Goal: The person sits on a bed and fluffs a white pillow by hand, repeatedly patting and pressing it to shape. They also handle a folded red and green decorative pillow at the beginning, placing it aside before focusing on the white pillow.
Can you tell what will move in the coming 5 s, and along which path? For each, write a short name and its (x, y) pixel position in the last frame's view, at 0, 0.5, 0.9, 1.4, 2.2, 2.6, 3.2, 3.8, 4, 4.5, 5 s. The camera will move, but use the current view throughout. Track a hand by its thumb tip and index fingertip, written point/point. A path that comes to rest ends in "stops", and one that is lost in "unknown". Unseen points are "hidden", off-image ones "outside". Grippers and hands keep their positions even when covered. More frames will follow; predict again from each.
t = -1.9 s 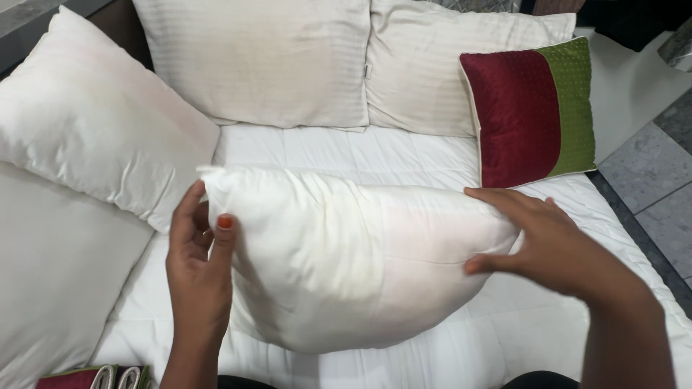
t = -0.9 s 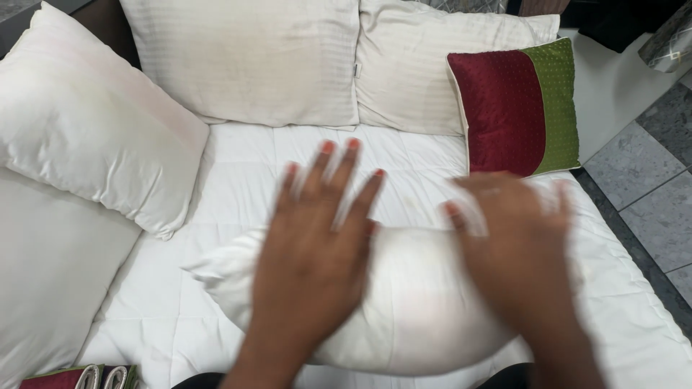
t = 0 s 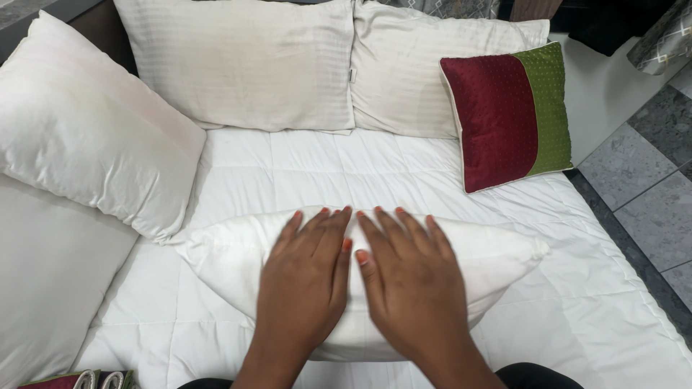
small white square pillow: (357, 279) (362, 269) (358, 274) (361, 272) (361, 282) (356, 275) (353, 265) (352, 267) (353, 265) (353, 266) (363, 288)
left hand: (346, 243)/(347, 214) (287, 220)/(273, 196) (372, 236)/(363, 203) (282, 223)/(278, 203) (324, 246)/(308, 217) (280, 209)/(264, 183) (307, 231)/(289, 200) (385, 211)/(365, 155) (376, 223)/(359, 194) (311, 218)/(286, 189) (396, 278)/(373, 224)
right hand: (361, 252)/(363, 215) (457, 216)/(452, 199) (385, 241)/(382, 209) (471, 223)/(461, 208) (445, 233)/(434, 213) (468, 213)/(475, 188) (428, 225)/(422, 197) (388, 207)/(385, 187) (411, 211)/(404, 200) (481, 212)/(469, 216) (424, 244)/(415, 220)

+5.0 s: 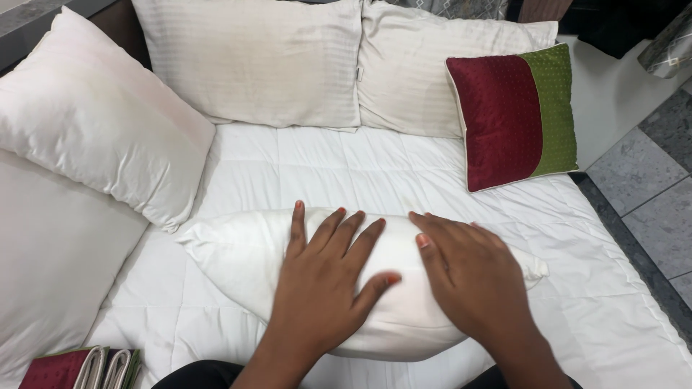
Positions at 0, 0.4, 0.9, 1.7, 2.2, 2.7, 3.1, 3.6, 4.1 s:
small white square pillow: (362, 281) (352, 310) (361, 245) (338, 246) (345, 265) (344, 265) (343, 258) stops
left hand: (393, 271)/(373, 221) (339, 304)/(351, 301) (321, 176)/(338, 187) (291, 202)/(295, 186) (345, 209)/(329, 193) (280, 193)/(263, 182) (343, 219)/(336, 203) (299, 226)/(283, 208) (329, 266)/(319, 235)
right hand: (422, 240)/(414, 218) (476, 246)/(459, 248) (436, 250)/(425, 256) (369, 215)/(384, 188) (356, 208)/(358, 194) (407, 195)/(414, 186) (355, 218)/(359, 197) (400, 220)/(410, 201) (361, 257)/(365, 231)

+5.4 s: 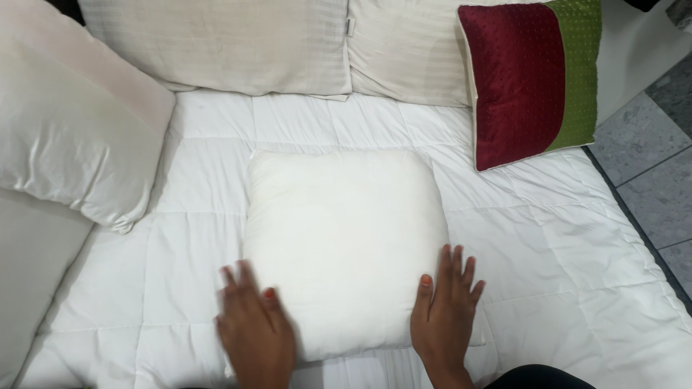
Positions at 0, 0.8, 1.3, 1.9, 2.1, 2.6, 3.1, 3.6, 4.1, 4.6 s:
small white square pillow: (346, 255) (349, 250) (349, 246) (350, 244) (355, 242) (347, 243) (355, 250) stops
left hand: (278, 286)/(252, 258) (312, 256)/(300, 225) (360, 199)/(346, 167) (312, 197)/(300, 177) (284, 184)/(265, 169) (340, 165)/(335, 152) (293, 169)/(275, 160) (343, 200)/(330, 176) (301, 211)/(286, 188) (355, 259)/(344, 224)
right hand: (426, 275)/(449, 250) (395, 249)/(402, 217) (362, 209)/(367, 180) (397, 201)/(408, 176) (429, 180)/(439, 171) (353, 165)/(361, 151) (402, 163)/(419, 158) (357, 201)/(369, 171) (404, 209)/(419, 184) (361, 251)/(364, 217)

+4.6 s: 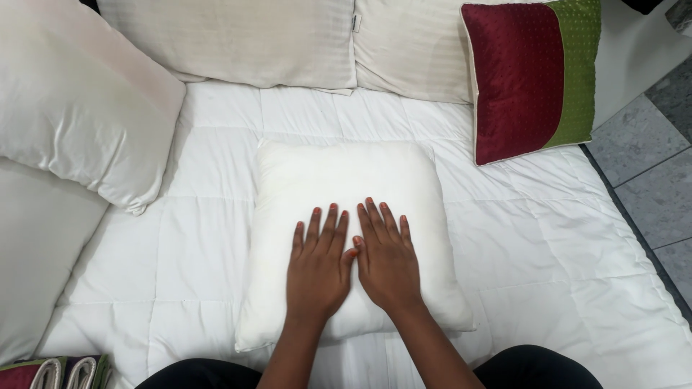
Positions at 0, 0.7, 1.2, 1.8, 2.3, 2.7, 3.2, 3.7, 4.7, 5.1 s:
left hand: (353, 246)/(343, 213) (303, 264)/(281, 229) (321, 279)/(314, 246) (339, 227)/(325, 193) (327, 221)/(319, 194) (284, 210)/(269, 190) (355, 182)/(348, 163) (325, 172)/(296, 153) (321, 151)/(308, 146) (313, 156)/(290, 139)
right hand: (358, 239)/(362, 207) (386, 261)/(408, 229) (384, 272)/(399, 239) (376, 225)/(389, 196) (374, 225)/(387, 195) (407, 210)/(424, 188) (361, 184)/(364, 160) (385, 173)/(397, 153) (387, 151)/(388, 144) (405, 155)/(418, 139)

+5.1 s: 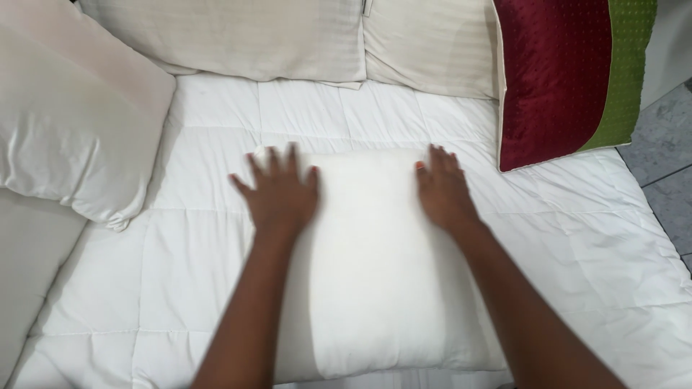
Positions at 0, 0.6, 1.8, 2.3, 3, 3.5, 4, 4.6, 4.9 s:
small white square pillow: (361, 261) (359, 267) (358, 261) (352, 274) (360, 262) (355, 269) (361, 257) stops
left hand: (312, 169)/(286, 147) (316, 228)/(311, 201) (284, 261)/(265, 223) (362, 323)/(349, 281) (278, 286)/(239, 264) (365, 241)/(347, 207) (279, 211)/(243, 189) (346, 182)/(335, 158) (300, 179)/(291, 159)
right hand: (418, 166)/(434, 146) (400, 219)/(410, 189) (444, 249)/(464, 225) (367, 311)/(379, 270) (472, 272)/(485, 272) (390, 235)/(405, 205) (448, 198)/(464, 190) (387, 178)/(389, 159) (408, 172)/(424, 157)

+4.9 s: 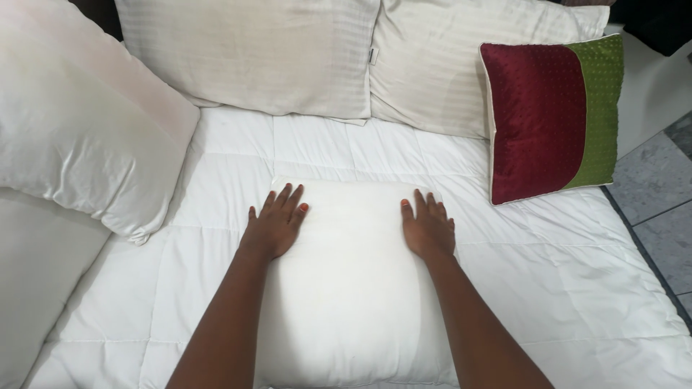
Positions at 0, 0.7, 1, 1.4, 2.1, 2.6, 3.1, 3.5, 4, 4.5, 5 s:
left hand: (306, 206)/(299, 187) (355, 196)/(346, 187) (316, 201)/(309, 192) (317, 220)/(293, 198) (333, 276)/(335, 244) (359, 313)/(349, 271) (331, 326)/(330, 286) (300, 319)/(272, 281) (349, 346)/(342, 305) (297, 309)/(279, 277) (343, 277)/(338, 244)
right hand: (405, 204)/(420, 190) (369, 201)/(374, 187) (400, 206)/(410, 192) (407, 219)/(425, 195) (398, 268)/(421, 237) (365, 304)/(371, 265) (391, 308)/(410, 271) (408, 318)/(439, 287) (386, 332)/(398, 295) (448, 296)/(462, 281) (382, 279)/(393, 245)

